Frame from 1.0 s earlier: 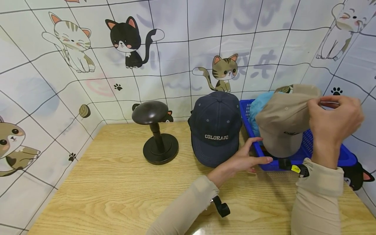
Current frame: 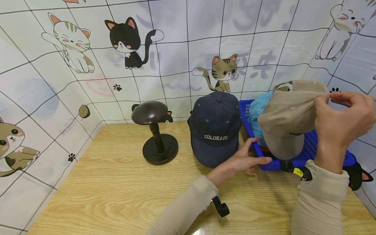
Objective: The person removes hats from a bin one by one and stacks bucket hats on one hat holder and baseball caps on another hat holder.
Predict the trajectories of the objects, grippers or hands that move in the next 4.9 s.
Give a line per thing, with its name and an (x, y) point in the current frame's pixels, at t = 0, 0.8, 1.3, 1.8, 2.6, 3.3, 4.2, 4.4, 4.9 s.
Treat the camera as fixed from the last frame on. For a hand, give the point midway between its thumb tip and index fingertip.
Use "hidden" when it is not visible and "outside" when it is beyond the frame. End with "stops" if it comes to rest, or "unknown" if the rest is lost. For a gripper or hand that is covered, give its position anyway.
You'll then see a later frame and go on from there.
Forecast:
beige baseball cap: (288, 117) (287, 115) (286, 114) (276, 116) (240, 122) (237, 128) (227, 131) (219, 130) (193, 126)
left hand: (268, 149) (266, 145) (259, 129) (250, 117) (218, 106) (210, 99) (199, 104) (192, 107) (166, 106)
right hand: (334, 93) (337, 89) (336, 86) (323, 88) (275, 101) (284, 100) (260, 108) (255, 107) (231, 105)

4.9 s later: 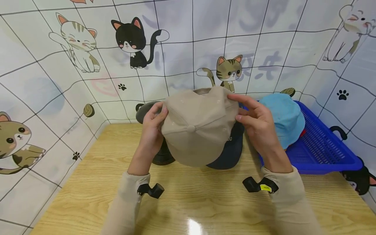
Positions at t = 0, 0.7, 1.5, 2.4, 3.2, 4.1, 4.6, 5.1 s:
beige baseball cap: (197, 126) (171, 123) (161, 128) (158, 129) stops
left hand: (170, 106) (144, 99) (136, 102) (133, 109) stops
right hand: (237, 106) (202, 105) (189, 112) (187, 114) stops

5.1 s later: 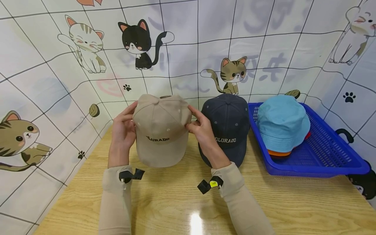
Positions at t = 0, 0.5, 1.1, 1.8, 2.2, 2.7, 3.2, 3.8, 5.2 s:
beige baseball cap: (162, 129) (175, 121) (225, 113) (226, 116) (226, 119) (226, 124) (225, 126) stops
left hand: (139, 107) (149, 101) (195, 95) (202, 98) (205, 107) (206, 113) (205, 114) (203, 119) (202, 123)
right hand: (190, 115) (210, 101) (260, 92) (258, 102) (256, 107) (251, 116) (249, 122) (250, 127) (251, 129)

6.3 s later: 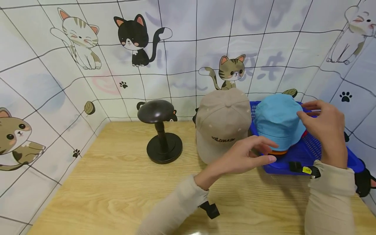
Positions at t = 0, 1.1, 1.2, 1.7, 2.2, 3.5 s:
light blue bucket hat: (278, 121) (281, 123) (282, 123) (283, 126) (285, 128) (293, 128)
orange bucket hat: (278, 153) (279, 154) (280, 154) (284, 159) (285, 160) (294, 155)
left hand: (277, 153) (275, 157) (275, 158) (277, 162) stops
right hand: (303, 108) (299, 121) (300, 120) (302, 122) (294, 121) (308, 110)

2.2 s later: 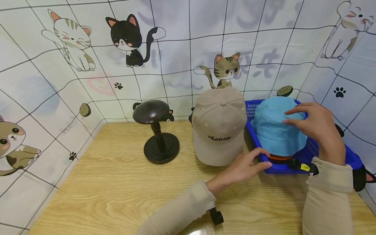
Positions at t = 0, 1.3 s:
light blue bucket hat: (280, 125) (287, 125)
orange bucket hat: (280, 157) (288, 153)
right hand: (289, 118) (302, 107)

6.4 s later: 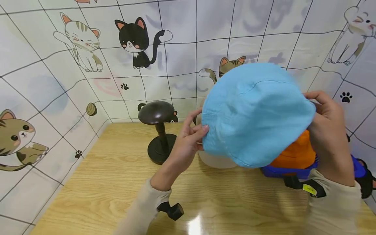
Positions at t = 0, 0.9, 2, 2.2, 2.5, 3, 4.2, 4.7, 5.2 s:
light blue bucket hat: (256, 115) (174, 105) (154, 113) (155, 114) (156, 117) (158, 121) (158, 126) stops
left hand: (209, 117) (142, 99) (134, 111) (135, 111) (135, 113) (137, 117) (140, 124) stops
right hand: (301, 101) (224, 101) (189, 114) (188, 117) (187, 122) (186, 127) (184, 135) stops

